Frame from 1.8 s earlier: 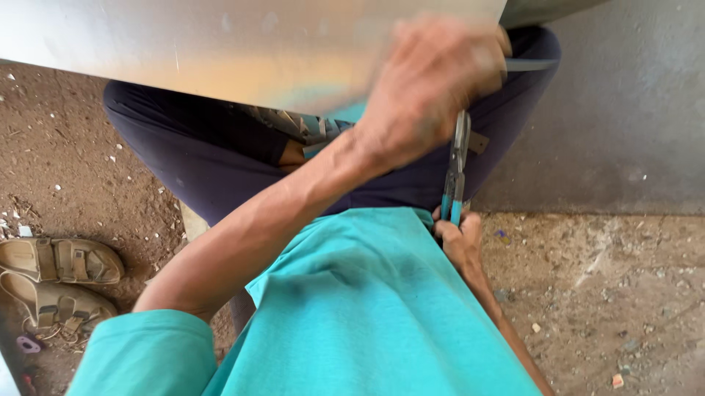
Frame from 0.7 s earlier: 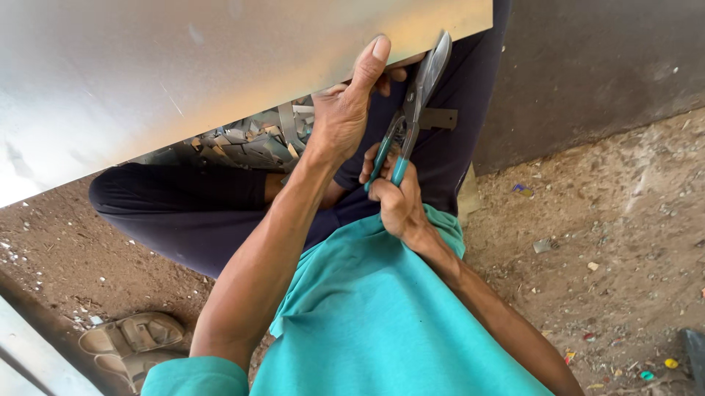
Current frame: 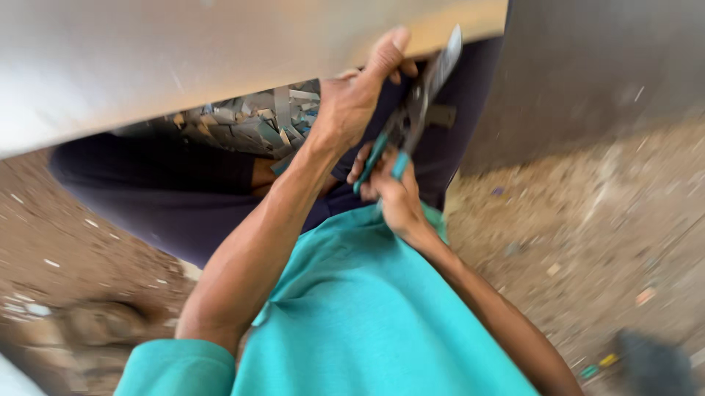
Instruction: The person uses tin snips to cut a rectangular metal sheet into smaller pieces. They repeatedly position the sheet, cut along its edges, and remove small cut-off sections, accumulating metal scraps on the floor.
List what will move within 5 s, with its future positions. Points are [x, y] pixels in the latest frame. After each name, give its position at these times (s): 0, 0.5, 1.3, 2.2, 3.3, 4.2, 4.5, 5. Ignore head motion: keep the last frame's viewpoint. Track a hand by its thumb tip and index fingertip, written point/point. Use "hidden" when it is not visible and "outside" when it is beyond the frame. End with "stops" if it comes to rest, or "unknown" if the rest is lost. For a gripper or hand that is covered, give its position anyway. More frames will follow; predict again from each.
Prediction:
tin snips with teal handles: [416, 110] [391, 141] [334, 132] [431, 141] [410, 117] [403, 116] [406, 112] [382, 118]
large rectangular metal sheet: [220, 53] [156, 127] [115, 152] [175, 90] [203, 64] [165, 88] [153, 82] [157, 79]
left hand: [404, 37]/[415, 41] [245, 160]/[224, 126] [242, 165]/[217, 122] [271, 108]/[283, 95] [387, 56]/[384, 40] [291, 75]/[317, 71] [327, 56]/[340, 50] [358, 59]/[361, 44]
right hand: [384, 188]/[370, 168] [435, 195]/[410, 174] [375, 161]/[377, 157] [435, 218]/[412, 187] [395, 184]/[389, 180] [430, 182]/[423, 170] [404, 191]/[388, 168] [363, 183]/[359, 181]

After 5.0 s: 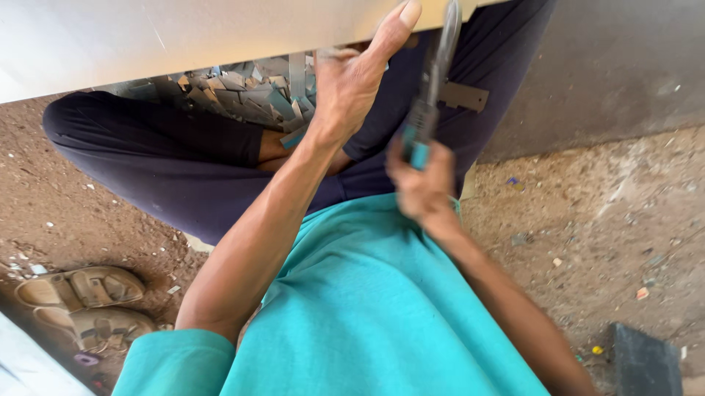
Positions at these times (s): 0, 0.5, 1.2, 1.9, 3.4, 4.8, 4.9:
tin snips with teal handles: [428, 93] [466, 91] [421, 82] [457, 124] [434, 58] [427, 105] [414, 109]
large rectangular metal sheet: [209, 35] [218, 35] [196, 21] outside [248, 9] [215, 19] [205, 25]
left hand: [410, 27]/[411, 12] [386, 27]/[400, 20] [415, 19]/[418, 10] [445, 25]/[436, 3] [298, 26]/[325, 22] [370, 8]/[372, 4] [348, 81]/[331, 30]
right hand: [403, 162]/[397, 160] [490, 162]/[476, 149] [386, 169]/[382, 152] [445, 192]/[440, 185] [485, 111]/[480, 109] [451, 163]/[433, 151] [456, 151]/[438, 133]

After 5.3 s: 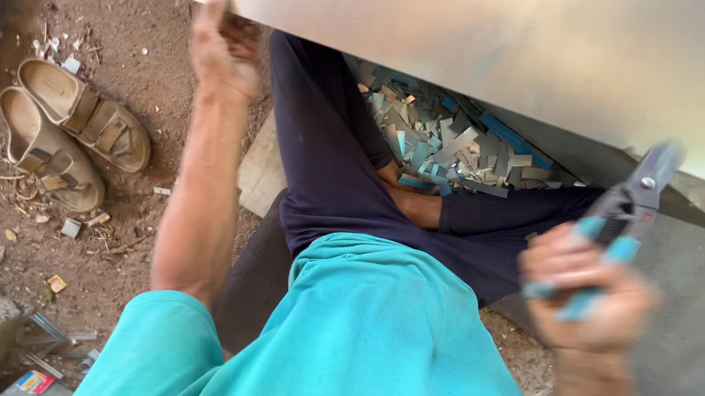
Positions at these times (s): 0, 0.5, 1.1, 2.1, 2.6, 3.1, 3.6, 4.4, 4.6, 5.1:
tin snips with teal handles: [622, 215] [431, 160] [447, 135] [482, 158] [472, 274] [483, 275] stops
large rectangular metal sheet: [507, 53] [403, 49] [391, 59] [382, 64] [437, 54] outside [461, 18] [470, 40] stops
small brown notched metal template: [538, 238] [538, 238] [538, 238] [538, 238] [538, 238] [538, 238] [538, 238] [581, 163] [571, 158] [588, 159]
left hand: outside [380, 79]/[391, 79] [381, 85]/[387, 81] [467, 102]/[466, 104] [481, 118]/[476, 114] [275, 95]/[262, 90] [254, 193]/[261, 185] [506, 166]/[498, 172] [503, 162]/[495, 175] [499, 165]/[491, 177]
right hand: [575, 261]/[575, 249] [446, 225]/[432, 203] [477, 192]/[469, 186] [468, 203]/[473, 198] [462, 316]/[483, 304] [521, 151]/[504, 139] [484, 180]/[479, 202] [596, 182]/[610, 176] [589, 179]/[586, 175] [583, 224]/[562, 215]

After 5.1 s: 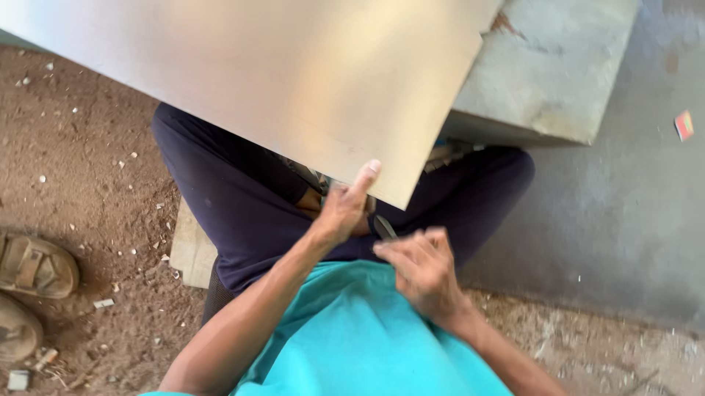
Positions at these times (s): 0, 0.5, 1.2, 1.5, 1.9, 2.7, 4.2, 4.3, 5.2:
tin snips with teal handles: [386, 229] [386, 229] [386, 229] [386, 229] [554, 232] [488, 171] [203, 199] [201, 198] [195, 165]
large rectangular metal sheet: [292, 68] [297, 83] [310, 50] [354, 68] [373, 92] [371, 97] [190, 125] [188, 122] [171, 100]
small brown notched metal template: [436, 121] [447, 116] [445, 191] [444, 214] stops
left hand: [374, 156]/[378, 167] [377, 160]/[381, 175] [385, 177]/[374, 164] [402, 160]/[400, 161] [434, 174]/[435, 173] [440, 164]/[442, 167] [258, 178]/[267, 182] [262, 180]/[270, 185] [253, 183]/[255, 184]
right hand: [422, 183]/[409, 182] [446, 125]/[447, 116] [450, 255]/[450, 240] [435, 292]/[437, 287] [446, 314]/[440, 296] [420, 275]/[411, 269] [364, 229]/[362, 229] [361, 229]/[353, 225] [355, 201]/[356, 202]

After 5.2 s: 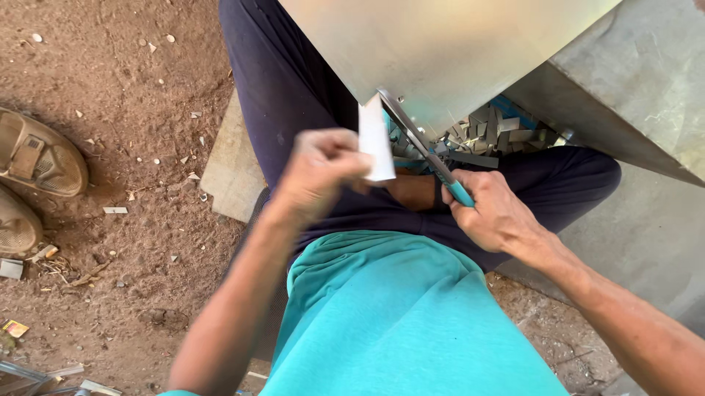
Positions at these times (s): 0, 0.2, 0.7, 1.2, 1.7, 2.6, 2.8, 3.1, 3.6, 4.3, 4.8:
tin snips with teal handles: [424, 148] [439, 178] [431, 198] [381, 148] [395, 125] [508, 216] [504, 211] [503, 213] [460, 186] [442, 181] [423, 241]
large rectangular metal sheet: [441, 49] [441, 49] [343, 71] [293, 83] [338, 38] [528, 87] [520, 86] [511, 82] [418, 80] [428, 59] outside
shiny rectangular metal offcut: [376, 141] [334, 101] hidden hidden hidden hidden hidden hidden hidden hidden hidden
left hand: [384, 153]/[379, 151] [344, 100]/[334, 83] [335, 138]/[341, 132] [262, 145]/[272, 117] [250, 67]/[260, 79] [552, 164]/[542, 166] [547, 163]/[538, 163] [542, 168]/[533, 169] [432, 138]/[424, 136] [411, 142]/[404, 144] [411, 197]/[403, 157]
right hand: [459, 205]/[455, 204] [460, 232]/[464, 229] [463, 239]/[445, 224] [429, 196]/[408, 182] [453, 176]/[439, 171] [472, 266]/[470, 224] [464, 260]/[459, 229] [471, 252]/[465, 237] [471, 239]/[462, 236] [464, 233]/[465, 232] [437, 244]/[437, 236]

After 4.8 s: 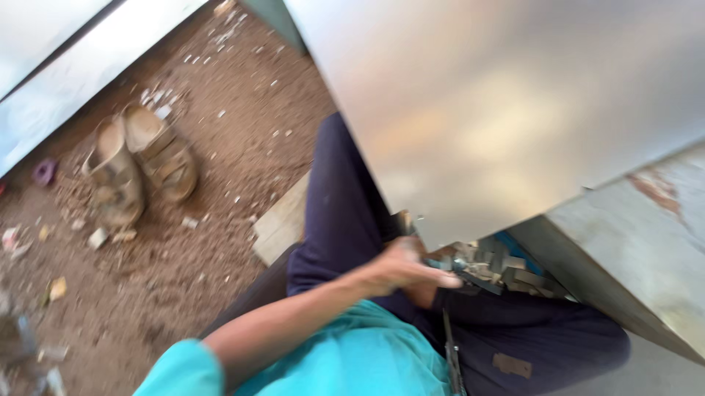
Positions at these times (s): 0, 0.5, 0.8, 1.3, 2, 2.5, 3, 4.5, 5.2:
tin snips with teal handles: [453, 358] [454, 353] [454, 350] [454, 350] [454, 350] [454, 350] [454, 350] [454, 350] [516, 360]
large rectangular metal sheet: [490, 99] [490, 99] [673, 189] [673, 144] [546, 177] [518, 169] [507, 173] [507, 173] [520, 220]
small brown notched metal template: [512, 365] [512, 365] [512, 365] [512, 365] [512, 365] [559, 375] [617, 387] [551, 364] [551, 364]
left hand: [444, 282]/[446, 252] [491, 342]/[493, 338] [461, 174]/[467, 174] [532, 123]/[530, 129] [437, 176]/[434, 184] [566, 285]/[646, 322] [613, 313]/[669, 348] [588, 355]/[569, 340] [452, 272]/[462, 255]
right hand: [464, 358]/[467, 351] [436, 340]/[438, 326] [491, 283]/[488, 263] [577, 344]/[585, 341] outside [564, 390]/[570, 386] [660, 395]/[668, 395] outside/[525, 390] outside/[496, 394]

